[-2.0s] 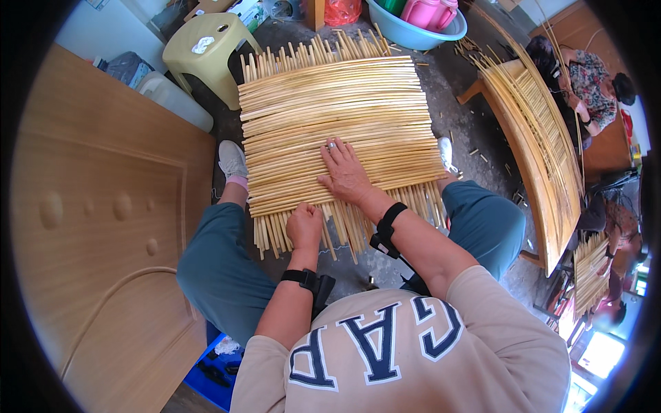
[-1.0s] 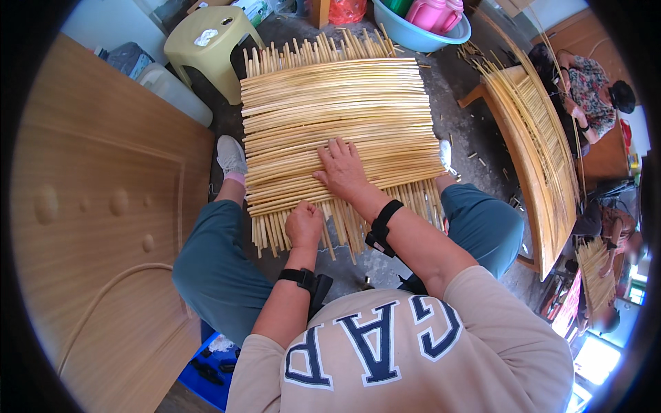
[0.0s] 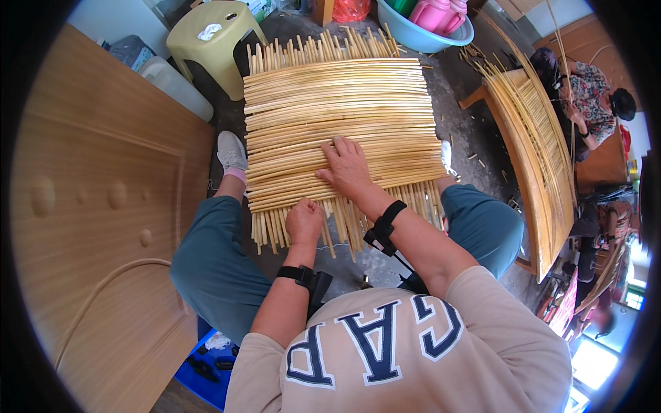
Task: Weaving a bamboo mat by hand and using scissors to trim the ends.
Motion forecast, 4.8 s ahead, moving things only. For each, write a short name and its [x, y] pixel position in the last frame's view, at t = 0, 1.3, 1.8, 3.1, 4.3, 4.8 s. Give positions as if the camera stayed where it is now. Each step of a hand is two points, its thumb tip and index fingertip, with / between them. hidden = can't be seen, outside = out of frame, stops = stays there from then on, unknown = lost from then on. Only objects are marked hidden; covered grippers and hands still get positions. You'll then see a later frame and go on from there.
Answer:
left hand: [317, 205]/[313, 208] [315, 207]/[313, 212] [325, 203]/[322, 208] [307, 200]/[305, 204] [312, 162]/[296, 130] [312, 160]/[293, 134]
right hand: [318, 169]/[325, 142] [362, 157]/[375, 129] unknown

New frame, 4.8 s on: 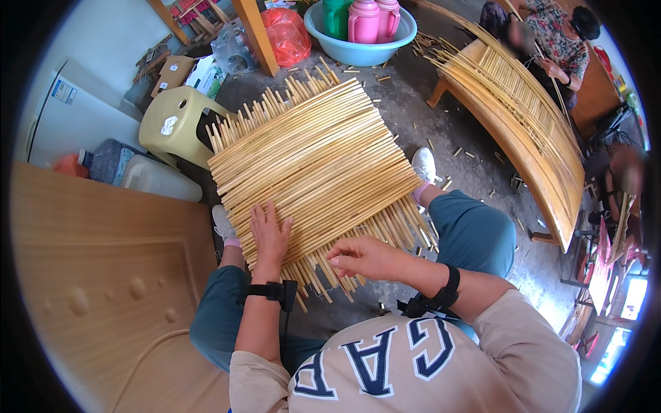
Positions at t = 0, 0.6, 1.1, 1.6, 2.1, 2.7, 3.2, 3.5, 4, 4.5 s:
bundle of trimmed bamboo sticks: [313, 171] [313, 171] [313, 171] [313, 171] [317, 173] [314, 175] [318, 179] [321, 184] [320, 184] [318, 176]
left hand: [290, 218]/[267, 199] [233, 182]/[221, 165] [262, 184]/[253, 164] [256, 171]/[246, 150] [263, 138]/[258, 122] [251, 137]/[253, 134] [269, 171]/[271, 168] [284, 200]/[286, 193] [302, 224]/[297, 210] [287, 192]/[278, 165]
right hand: [331, 260]/[327, 260] [349, 233]/[340, 237] [353, 218]/[351, 234] [358, 216]/[353, 228] [357, 215]/[351, 225] [356, 217]/[351, 223] [354, 212]/[348, 219] [351, 211]/[344, 218] [346, 188]/[337, 196] [341, 210]/[339, 213]

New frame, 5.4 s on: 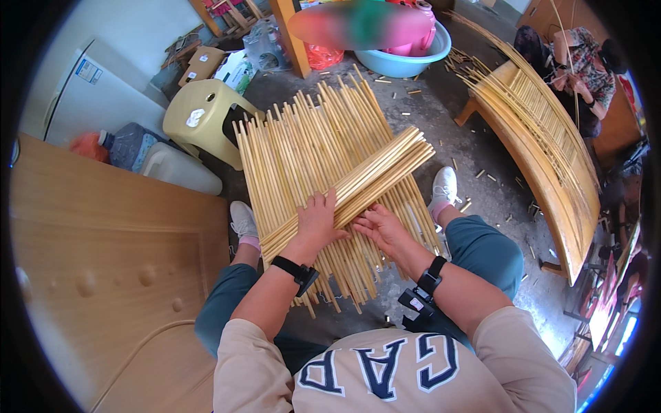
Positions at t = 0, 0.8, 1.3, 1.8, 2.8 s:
bundle of trimmed bamboo sticks: [348, 194] [233, 115] [179, 94] [177, 113] [178, 114]
left hand: [336, 217]/[330, 187] [225, 149]/[213, 132] [176, 106]/[171, 103] [182, 115]/[175, 99] [183, 131]/[171, 107]
right hand: [365, 209]/[361, 201] [358, 221]/[355, 214] [370, 240]/[366, 233] [366, 238]/[363, 231] [356, 243]/[352, 237]

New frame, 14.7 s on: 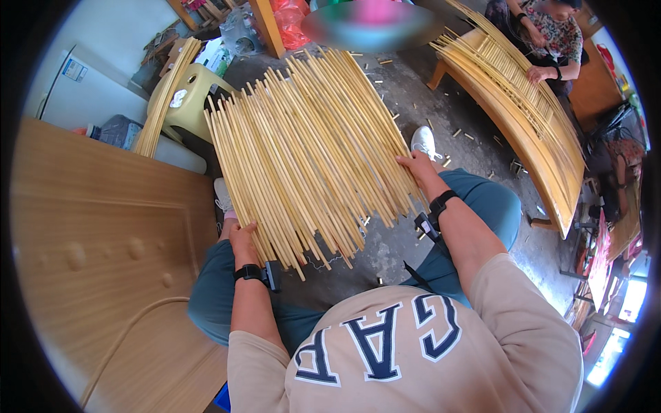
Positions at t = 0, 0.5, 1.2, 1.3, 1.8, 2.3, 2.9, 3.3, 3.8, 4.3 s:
right hand: [397, 154]/[402, 155] [395, 155]/[403, 157] [393, 152]/[401, 151] [394, 151]/[401, 152] [394, 151]/[399, 153] [395, 148]/[402, 146] [397, 148]/[394, 152] [398, 147]/[395, 154] [398, 150]/[407, 144] [373, 162]/[376, 152]

